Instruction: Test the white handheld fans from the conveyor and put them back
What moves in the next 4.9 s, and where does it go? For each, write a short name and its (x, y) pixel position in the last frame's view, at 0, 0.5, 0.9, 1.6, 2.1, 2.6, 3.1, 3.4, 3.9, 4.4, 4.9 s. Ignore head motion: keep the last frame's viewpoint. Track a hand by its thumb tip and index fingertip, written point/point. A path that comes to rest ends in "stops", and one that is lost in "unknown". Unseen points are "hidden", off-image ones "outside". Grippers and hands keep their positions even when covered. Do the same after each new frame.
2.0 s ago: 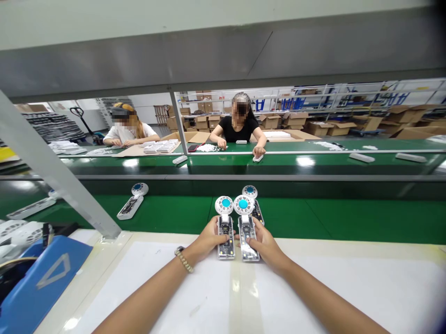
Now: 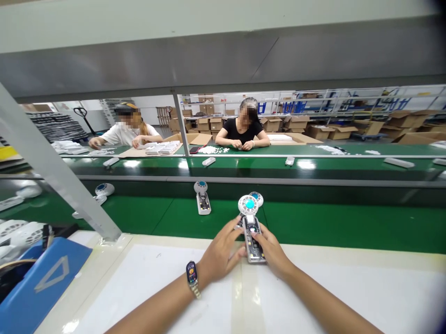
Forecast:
white handheld fan with blue center: (252, 229) (242, 245) (241, 247) (241, 248) (242, 248) (240, 242) (251, 213) (250, 207) (187, 203) stops
left hand: (241, 251)/(244, 230) (235, 235)/(235, 215) (234, 236)/(236, 216) (235, 234)/(237, 215) (234, 234)/(236, 215) (233, 233)/(231, 212) (241, 246)/(243, 227) (243, 236)/(242, 227) (247, 247)/(248, 230) (241, 233)/(236, 243) (239, 245)/(234, 253)
right hand: (250, 231)/(248, 222) (242, 248)/(238, 231) (241, 250)/(237, 231) (243, 257)/(237, 233) (242, 257)/(236, 233) (242, 246)/(239, 226) (251, 218)/(247, 216) (245, 224)/(242, 227) (246, 227)/(246, 236) (240, 239)/(244, 250) (241, 243)/(245, 254)

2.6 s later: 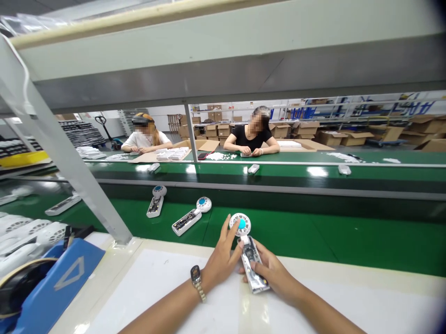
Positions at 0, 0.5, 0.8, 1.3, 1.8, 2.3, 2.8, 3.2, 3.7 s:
white handheld fan with blue center: (249, 253) (260, 223) (259, 218) (198, 210) stops
left hand: (241, 243)/(239, 221) (249, 257)/(251, 237) (251, 246)/(251, 237) (255, 258)/(257, 240) (249, 243)/(244, 254) (247, 255)/(242, 264) (250, 250)/(240, 260) (252, 244)/(243, 257) (254, 249)/(250, 255)
right hand: (251, 257)/(247, 235) (260, 227)/(256, 225) (254, 234)/(250, 237) (254, 237)/(255, 246) (248, 249)/(252, 261) (249, 253)/(254, 266) (251, 251)/(254, 263) (253, 250)/(249, 244) (255, 249)/(249, 234)

